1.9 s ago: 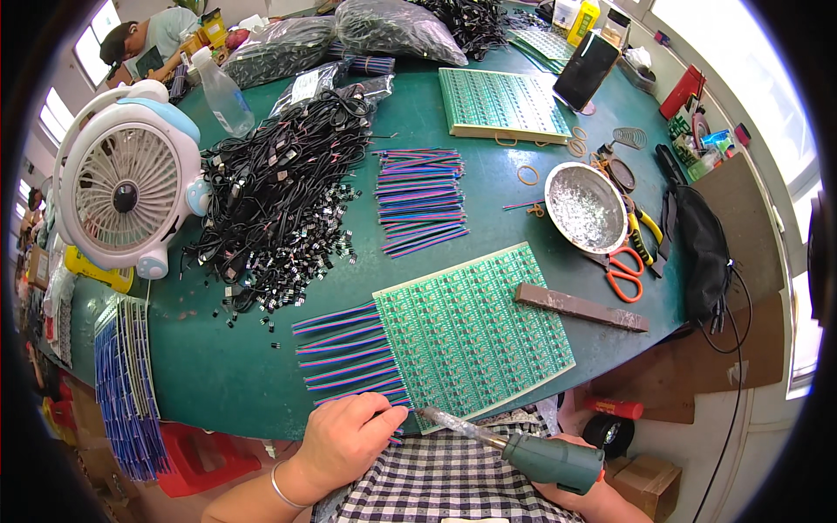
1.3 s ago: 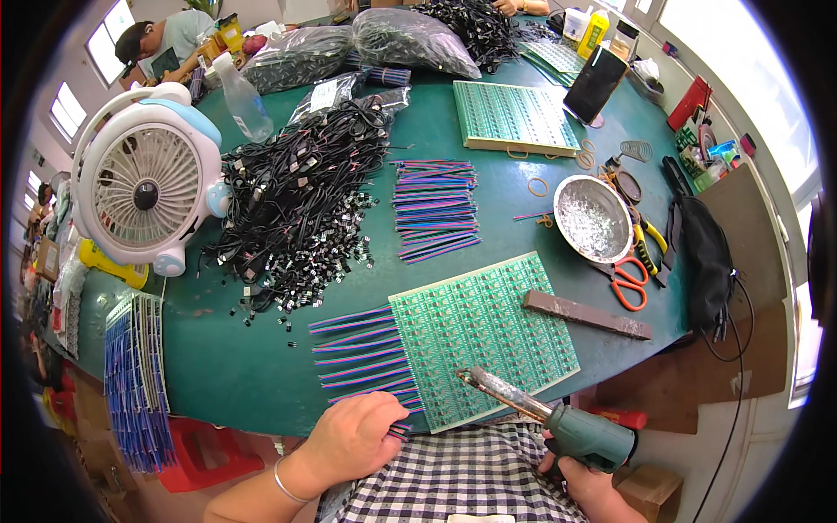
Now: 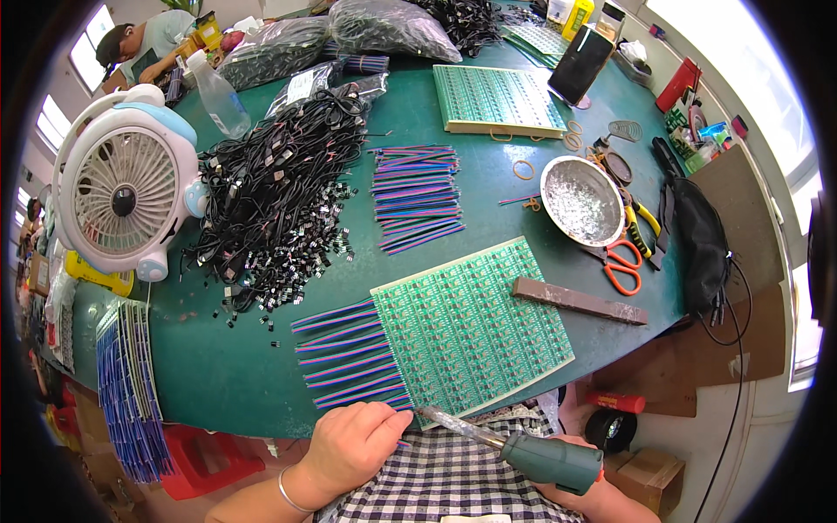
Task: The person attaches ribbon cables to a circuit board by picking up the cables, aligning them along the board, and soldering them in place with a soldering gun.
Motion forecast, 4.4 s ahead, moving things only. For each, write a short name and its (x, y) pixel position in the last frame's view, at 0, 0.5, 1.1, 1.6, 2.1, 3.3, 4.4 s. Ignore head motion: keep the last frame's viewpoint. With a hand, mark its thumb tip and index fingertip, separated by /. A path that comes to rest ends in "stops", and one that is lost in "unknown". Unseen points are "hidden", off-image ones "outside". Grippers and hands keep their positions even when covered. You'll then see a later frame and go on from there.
green soldering gun: (534, 456) (542, 455) (556, 450) (546, 452) (540, 454) (564, 447) (541, 458)
right hand: (528, 476)/(522, 462) (531, 477)/(531, 459) (542, 468)/(545, 443) (536, 471)/(537, 452) (529, 472)/(528, 457) (548, 469)/(551, 443) (530, 479)/(530, 462)

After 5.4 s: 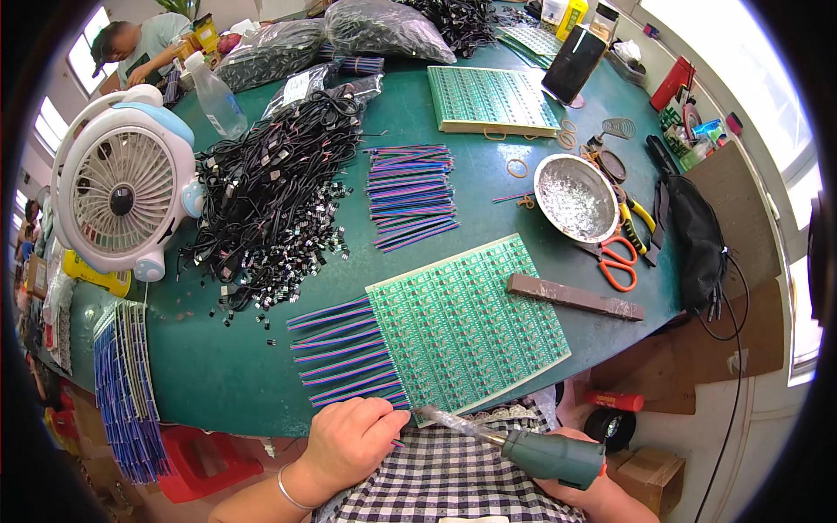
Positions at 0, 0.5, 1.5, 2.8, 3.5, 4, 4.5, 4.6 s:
green soldering gun: (535, 454) (714, 308) (565, 451) (537, 458) (541, 462) (543, 462) (539, 463) (536, 463)
left hand: (395, 434)/(403, 416) (382, 421)/(393, 415) (380, 438)/(399, 420) (394, 435)/(407, 424) stops
right hand: (530, 470)/(527, 457) (676, 345)/(685, 302) (552, 481)/(553, 450) (528, 478)/(526, 465) (531, 482)/(529, 466) stops

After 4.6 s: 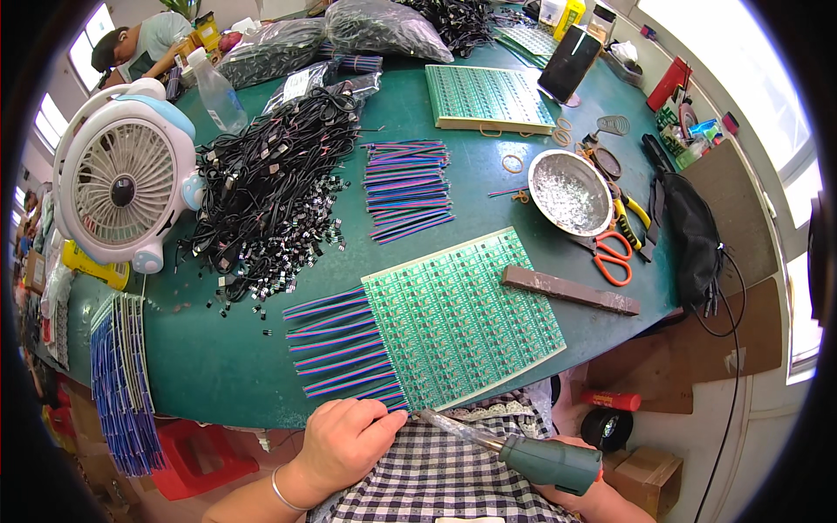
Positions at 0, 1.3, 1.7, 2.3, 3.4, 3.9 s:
green soldering gun: (532, 459) (538, 454) (539, 454) (538, 457) (625, 351) (622, 331)
right hand: (524, 481)/(524, 465) (527, 474)/(528, 460) (527, 475)/(526, 458) (528, 476)/(528, 465) (611, 382)/(614, 348) (611, 357)/(611, 326)

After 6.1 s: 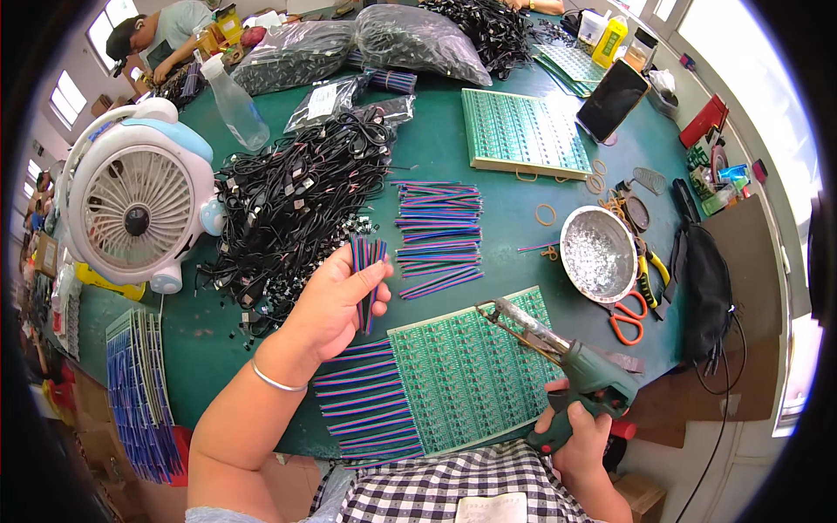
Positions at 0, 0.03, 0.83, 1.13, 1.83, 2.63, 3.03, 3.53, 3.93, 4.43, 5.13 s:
green soldering gun: (586, 371) (586, 371) (578, 368) (578, 368) (579, 377) (538, 410) (529, 411) (535, 411) (530, 413) stops
small bunch of ribbon cables: (369, 277) (369, 277) (376, 285) (372, 285) (403, 373) stops
left hand: (377, 256)/(381, 250) (378, 258)/(380, 254) (389, 271)/(389, 262) (388, 275)/(388, 266) (390, 370)/(406, 352) (392, 361)/(409, 344) stops
right hand: (571, 407)/(571, 372) (570, 406)/(570, 371) (563, 403)/(564, 366) (562, 403)/(562, 365) (560, 418)/(555, 380) (516, 436)/(522, 409) (513, 435)/(523, 404) (516, 434)/(524, 408) stops

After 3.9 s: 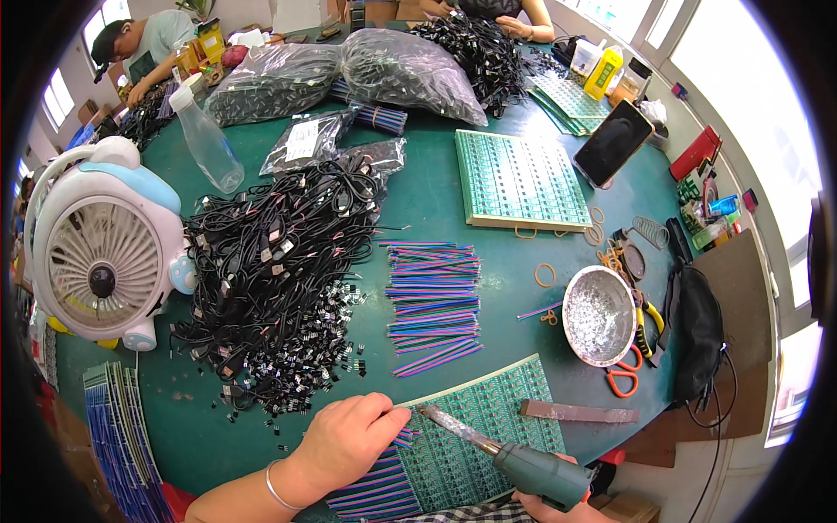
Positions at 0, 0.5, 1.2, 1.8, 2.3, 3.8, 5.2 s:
green soldering gun: (527, 469) (527, 471) (526, 472) (549, 458) (559, 453) (527, 472) (529, 473)
small bunch of ribbon cables: (400, 438) (400, 439) (399, 440) (394, 427) (390, 455) (406, 441) (408, 442)
left hand: (381, 432)/(402, 414) (383, 431)/(402, 416) (384, 432)/(401, 417) (383, 427)/(400, 412) (405, 448)/(416, 423) (397, 439)/(408, 422) (393, 439)/(407, 425)
right hand: (511, 493)/(525, 466) (513, 492)/(521, 468) (512, 494)/(524, 468) (526, 485)/(525, 483) (537, 480)/(532, 475) (512, 498)/(523, 472) (513, 499)/(524, 470)

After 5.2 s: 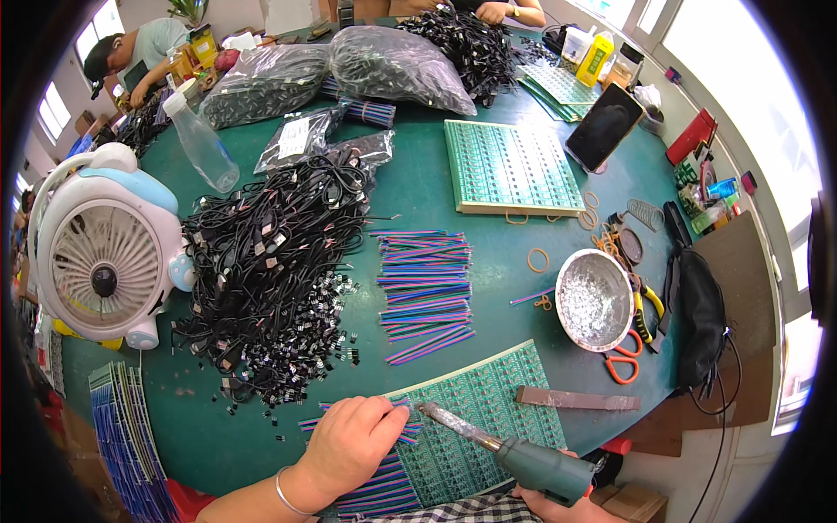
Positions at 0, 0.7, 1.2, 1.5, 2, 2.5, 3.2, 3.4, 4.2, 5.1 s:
green soldering gun: (528, 463) (527, 465) (545, 455) (549, 452) (547, 452) (543, 452) (538, 464) (534, 468) stops
small bunch of ribbon cables: (404, 431) (403, 433) (404, 434) (391, 450) (393, 441) (393, 440) (406, 439) stops
left hand: (389, 428)/(402, 414) (390, 429)/(403, 416) (392, 432)/(404, 417) (408, 467)/(418, 438) (408, 449)/(404, 441) (409, 452)/(400, 442) (393, 437)/(403, 426) stops
right hand: (513, 489)/(523, 459) (510, 492)/(524, 463) (520, 482)/(518, 482) (529, 478)/(527, 474) (527, 477)/(524, 477) (525, 479)/(522, 476) (518, 492)/(524, 476) (516, 495)/(523, 474) stops

